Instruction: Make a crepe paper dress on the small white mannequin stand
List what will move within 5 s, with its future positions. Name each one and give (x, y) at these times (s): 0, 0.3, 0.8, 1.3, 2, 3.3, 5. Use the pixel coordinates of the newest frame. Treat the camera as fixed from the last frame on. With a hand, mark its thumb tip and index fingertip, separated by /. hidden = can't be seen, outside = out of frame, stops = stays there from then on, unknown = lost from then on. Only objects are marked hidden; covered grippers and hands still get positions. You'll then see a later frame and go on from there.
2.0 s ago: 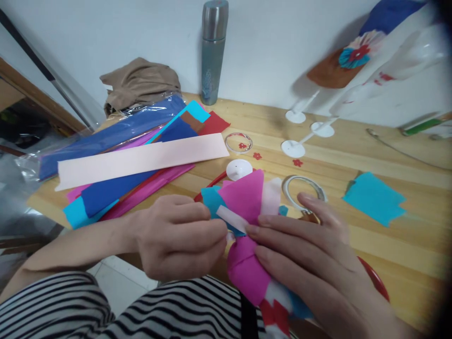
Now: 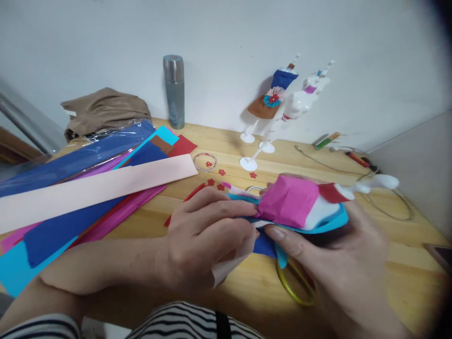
small white mannequin in pink and turquoise paper dress: (275, 212) (278, 213) (279, 215) (277, 213) (276, 218) (276, 235) (275, 249)
narrow pale pink paper sash: (239, 252) (233, 238) (233, 229) (231, 225) (226, 225) (233, 227) (224, 258)
left hand: (254, 238)/(252, 245) (253, 238)/(258, 240) (254, 230)/(260, 236) (254, 227)/(250, 236) (245, 224)/(243, 235) (245, 218)/(233, 232) (225, 262)/(238, 268)
right hand: (258, 218)/(276, 186) (260, 223)/(283, 191) (267, 226)/(282, 188) (279, 226)/(295, 190) (274, 235)/(279, 193) (278, 266)/(271, 202) (266, 265)/(254, 212)

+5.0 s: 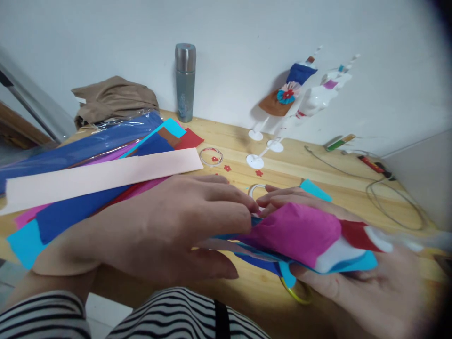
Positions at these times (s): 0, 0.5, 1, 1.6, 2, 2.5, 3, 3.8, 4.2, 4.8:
small white mannequin in pink and turquoise paper dress: (282, 240) (283, 239) (283, 238) (281, 239) (280, 253) (226, 258) (232, 290) (227, 289) (240, 276) (237, 257)
narrow pale pink paper sash: (230, 246) hidden hidden hidden (248, 246) (236, 254) (224, 262) (237, 246) (252, 241) (253, 226)
left hand: (230, 249)/(244, 255) (233, 251)/(238, 268) unknown
right hand: (272, 255)/(264, 203) (274, 259)/(270, 207) (273, 259)/(265, 205) (272, 251)/(264, 210) (266, 280)/(259, 219) (222, 313)/(205, 307) (220, 337)/(196, 310) (229, 316)/(205, 299) (255, 284)/(229, 275) (300, 326)/(292, 214)

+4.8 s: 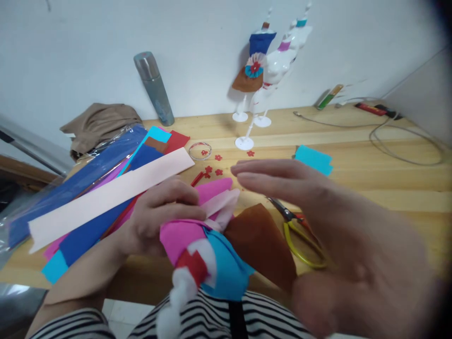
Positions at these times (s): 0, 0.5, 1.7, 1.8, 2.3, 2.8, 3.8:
small white mannequin in pink and turquoise paper dress: (208, 240) (203, 207) (193, 214) (193, 214) (192, 214) (191, 216) (191, 219)
narrow pale pink paper sash: (220, 209) hidden (204, 206) (205, 206) (204, 205) (203, 208) (205, 210)
left hand: (203, 231)/(205, 220) (204, 235)/(198, 196) (198, 232)/(191, 209) (197, 228)/(191, 209) (196, 228)/(183, 215) (198, 230)/(186, 216) (197, 236)/(186, 222)
right hand: (253, 283)/(230, 191) (255, 221)/(226, 216) (229, 234)/(216, 239) (228, 226)/(216, 232) (230, 225)/(219, 235) (221, 236)/(221, 255) (229, 246)/(267, 292)

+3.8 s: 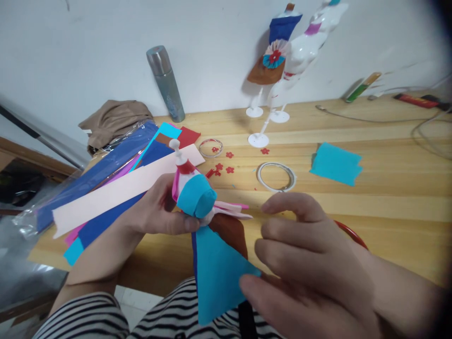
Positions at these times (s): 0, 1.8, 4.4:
small white mannequin in pink and turquoise paper dress: (203, 218) (213, 177) (233, 163)
right hand: (245, 250)/(287, 303) (235, 209)/(239, 206) (241, 186)/(262, 185)

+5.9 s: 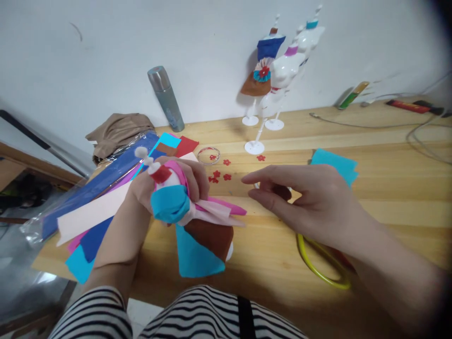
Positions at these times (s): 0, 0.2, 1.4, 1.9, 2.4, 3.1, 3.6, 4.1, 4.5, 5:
small white mannequin in pink and turquoise paper dress: (187, 215) (164, 253) (241, 190) (238, 192) (253, 174) (252, 177) (251, 181) (253, 179) (245, 182) (239, 178)
narrow pale pink paper sash: (205, 209) (192, 248) hidden (232, 207) (235, 190) (242, 185) (246, 192) (242, 192) (232, 198) (235, 195)
left hand: (178, 213)/(179, 182) (162, 253)/(154, 227) (248, 193)/(235, 187) (237, 198)/(222, 200) (228, 179)/(233, 184) (232, 155)/(235, 171) (233, 164)/(231, 191) (234, 177)/(240, 174) (246, 181)/(244, 176) (249, 176)/(239, 167)
right hand: (250, 187)/(242, 190) (247, 198)/(241, 205) (240, 191)/(232, 175) (249, 193)/(238, 192) (250, 177)/(251, 173) (249, 174)/(253, 174) (250, 182)/(245, 176) (249, 183)/(248, 176) (240, 187)/(238, 170) (245, 183)/(239, 162)

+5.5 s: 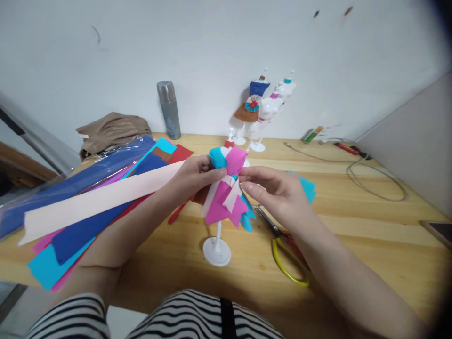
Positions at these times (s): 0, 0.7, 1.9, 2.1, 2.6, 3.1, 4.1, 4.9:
small white mannequin in pink and turquoise paper dress: (227, 184) (221, 198) (214, 208) (217, 208) (228, 200) (225, 191) (246, 188) (244, 198)
narrow pale pink paper sash: (229, 190) (221, 196) (243, 199) (248, 210) (241, 199) (233, 195) (241, 193) (242, 196)
left hand: (234, 173)/(225, 175) (226, 184)/(223, 192) (214, 193)/(220, 200) (212, 191)/(217, 199) (230, 186)/(229, 188) (233, 181)/(221, 186) (232, 163)/(228, 177) (247, 205)/(233, 183)
right hand: (238, 183)/(232, 174) (231, 195)/(219, 183) (259, 187)/(239, 200) (269, 184)/(238, 201) (240, 188)/(244, 200) (234, 190)/(238, 193) (241, 186)/(243, 181) unknown

